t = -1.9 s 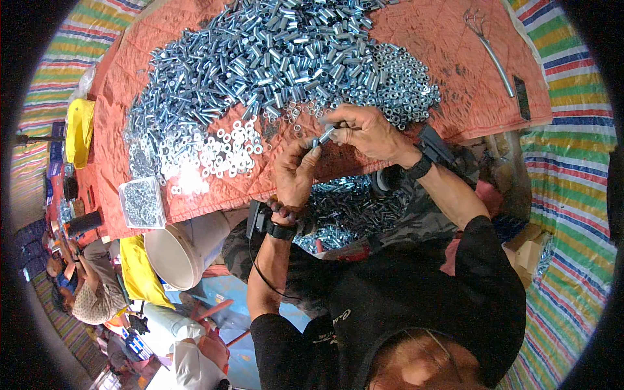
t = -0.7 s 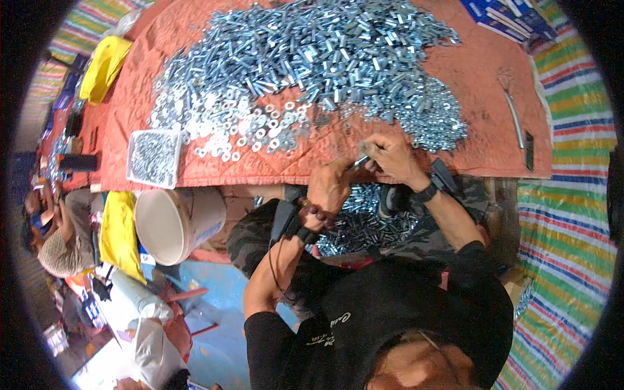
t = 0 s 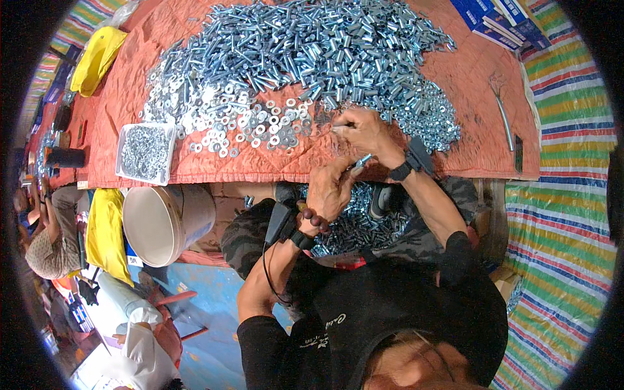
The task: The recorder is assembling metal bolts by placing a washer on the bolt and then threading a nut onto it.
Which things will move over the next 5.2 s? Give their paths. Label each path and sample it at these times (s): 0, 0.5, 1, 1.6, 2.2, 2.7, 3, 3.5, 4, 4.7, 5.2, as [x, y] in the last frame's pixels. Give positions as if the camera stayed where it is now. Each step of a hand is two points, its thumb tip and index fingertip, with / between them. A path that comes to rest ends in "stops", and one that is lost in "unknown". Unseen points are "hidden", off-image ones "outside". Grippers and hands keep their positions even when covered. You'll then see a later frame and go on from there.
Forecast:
steel bolt with sleeve: [362, 162] [359, 163] [332, 149] [351, 147] [350, 152] [352, 144] [357, 147] [359, 154] [359, 154] [369, 169] [358, 160]
flat steel washer: hidden [309, 120] [346, 140] [360, 143] [353, 150] [353, 144] [359, 147] hidden hidden hidden hidden
steel hex nut: hidden hidden hidden hidden hidden hidden [406, 143] [389, 147] [366, 152] [376, 169] [363, 160]
left hand: [356, 171]/[356, 163] [354, 172]/[355, 163] [331, 155]/[329, 146] [344, 155]/[349, 144] [350, 157]/[348, 154] [351, 148]/[352, 146] [359, 150]/[354, 148] [362, 157]/[357, 155] [355, 159]/[353, 156] [366, 175]/[366, 180] [350, 166]/[356, 158]
right hand: [338, 128]/[340, 125] [313, 129]/[309, 118] [354, 134]/[348, 137] [370, 131]/[368, 135] [377, 142]/[374, 149] [413, 151]/[417, 150] [404, 151]/[410, 146] [377, 149]/[372, 138] [373, 152]/[370, 141] [384, 174]/[379, 162] [371, 156]/[382, 156]

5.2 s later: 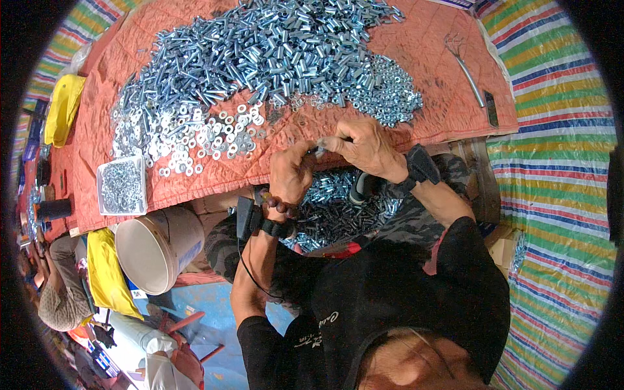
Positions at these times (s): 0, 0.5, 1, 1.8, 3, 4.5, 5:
steel bolt with sleeve: [317, 149] [308, 141] [300, 146] hidden hidden hidden hidden
steel hex nut: [321, 147] [312, 137] [304, 143] hidden hidden hidden hidden
steel bolt: hidden hidden hidden hidden [243, 136] [254, 132] [256, 133]
steel sleeve: hidden hidden hidden [284, 106] [272, 112] [265, 119] [266, 123]
left hand: [310, 156]/[314, 147] [301, 151]/[301, 147] [299, 153]/[296, 150] [176, 137]/[173, 131] [245, 140]/[244, 135] [252, 139]/[239, 122] [259, 139]/[251, 120]
right hand: [327, 142]/[339, 139] [338, 141]/[323, 148] [318, 159]/[320, 166] [283, 110]/[289, 107] [270, 121]/[262, 109] [272, 125]/[261, 116] [271, 131]/[261, 120]

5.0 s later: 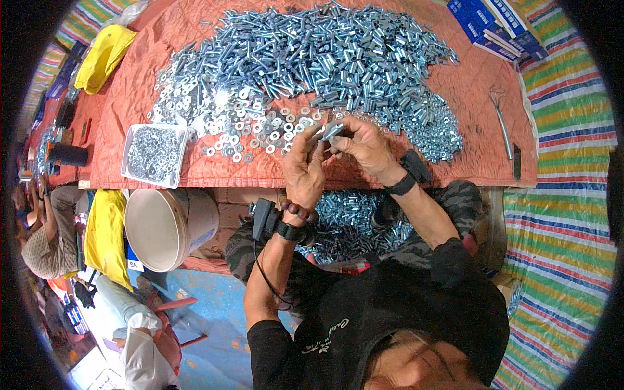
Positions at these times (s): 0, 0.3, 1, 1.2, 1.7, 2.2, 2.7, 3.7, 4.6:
steel bolt: [321, 138] [327, 141] [320, 150] [300, 140] [284, 136] [277, 137] [280, 136] [375, 140] [386, 151]
steel sleeve: [332, 132] [337, 132] [328, 152] hidden hidden hidden hidden hidden hidden
flat steel washer: hidden hidden hidden hidden hidden hidden [319, 138] [383, 137] [387, 151]
left hand: [322, 144]/[319, 125] [324, 145]/[319, 124] [323, 150]/[325, 139] [304, 142]/[309, 137] [283, 135]/[293, 133] [277, 135]/[287, 133] [289, 137]/[292, 130] [367, 152]/[377, 133] [391, 155]/[385, 151]
right hand: [337, 140]/[328, 127] [339, 141]/[334, 135] [337, 158]/[332, 151] [346, 127]/[345, 123] [342, 124]/[345, 122] [334, 135]/[332, 131] [324, 142]/[322, 134] [386, 141]/[378, 139] [419, 165]/[423, 162]

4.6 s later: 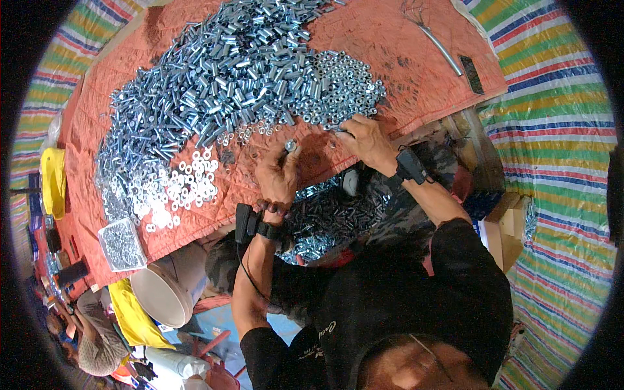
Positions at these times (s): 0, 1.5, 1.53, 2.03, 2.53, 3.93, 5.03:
steel bolt: [290, 147] [290, 160] [290, 161] [293, 164] [297, 166] [274, 156] [273, 162]
steel hex nut: [338, 130] [289, 160] [289, 162] [293, 163] [298, 165] [276, 153] [272, 162]
left hand: [296, 150]/[291, 146] [291, 167]/[288, 154] [291, 169]/[288, 157] [300, 168]/[293, 166] [305, 176]/[301, 175] [275, 163]/[272, 153] [275, 174]/[271, 157]
right hand: [341, 138]/[346, 131] [297, 162]/[290, 153] [296, 164]/[289, 155] [299, 166]/[292, 157] [304, 170]/[300, 161] [288, 159]/[282, 145] [274, 167]/[274, 155]

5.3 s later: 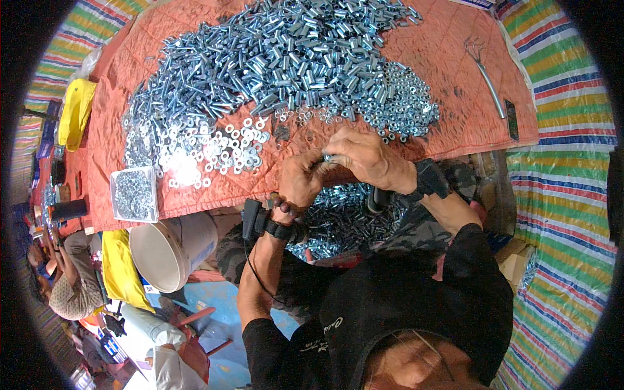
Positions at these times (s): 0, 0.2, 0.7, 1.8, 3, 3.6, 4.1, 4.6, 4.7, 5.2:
steel bolt: [326, 159] [325, 160] [328, 156] [341, 157] [324, 154] [338, 178] hidden hidden hidden hidden
steel hex nut: [329, 158] [327, 159] [332, 153] [342, 156] [327, 151] [342, 177] hidden hidden hidden hidden
steel sleeve: hidden hidden hidden hidden hidden hidden [275, 102] [322, 133] [329, 130] [330, 127]
left hand: [328, 166]/[328, 156] [332, 166]/[332, 164] [330, 166]/[329, 158] [339, 164]/[340, 163] [319, 165]/[319, 153] [320, 186]/[324, 176] [265, 162]/[266, 153] [214, 125]/[207, 130] [220, 124]/[209, 129] [231, 143]/[231, 132]
right hand: [335, 160]/[332, 152] [336, 160]/[328, 154] [335, 156]/[334, 146] [349, 153]/[341, 144] [329, 155]/[336, 143] [330, 142]/[330, 141] [280, 107]/[284, 100] [317, 142]/[318, 134] [324, 138]/[324, 132] [328, 125]/[322, 124]

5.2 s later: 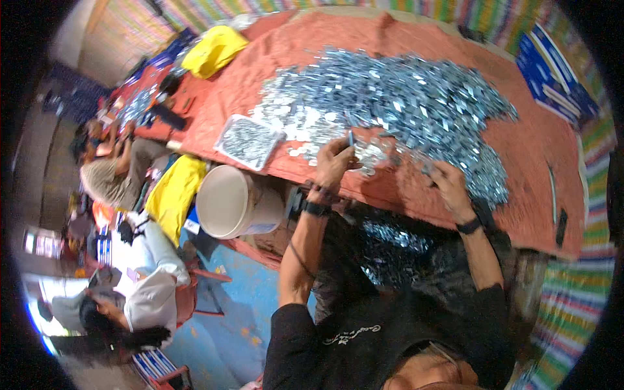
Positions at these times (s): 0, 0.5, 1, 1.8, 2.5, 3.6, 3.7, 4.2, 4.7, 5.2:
steel bolt: [351, 140] [399, 198] [408, 223] [418, 226] [419, 205] [408, 208] [407, 208] [409, 208] [408, 207] [406, 204]
steel sleeve: [428, 170] [419, 195] [425, 226] [423, 228] [414, 209] [401, 212] stops
left hand: [353, 148]/[355, 142] [394, 207]/[398, 199] [398, 237]/[405, 216] [420, 229]/[419, 234] [417, 207]/[410, 219] [405, 213]/[406, 218] stops
right hand: [428, 167]/[423, 166] [426, 197]/[425, 182] [420, 231]/[424, 220] [425, 235]/[424, 219] [459, 196]/[460, 192] [403, 163]/[402, 162] [406, 158]/[406, 158] [406, 149]/[407, 146] [400, 144]/[400, 142] [393, 149]/[392, 147]

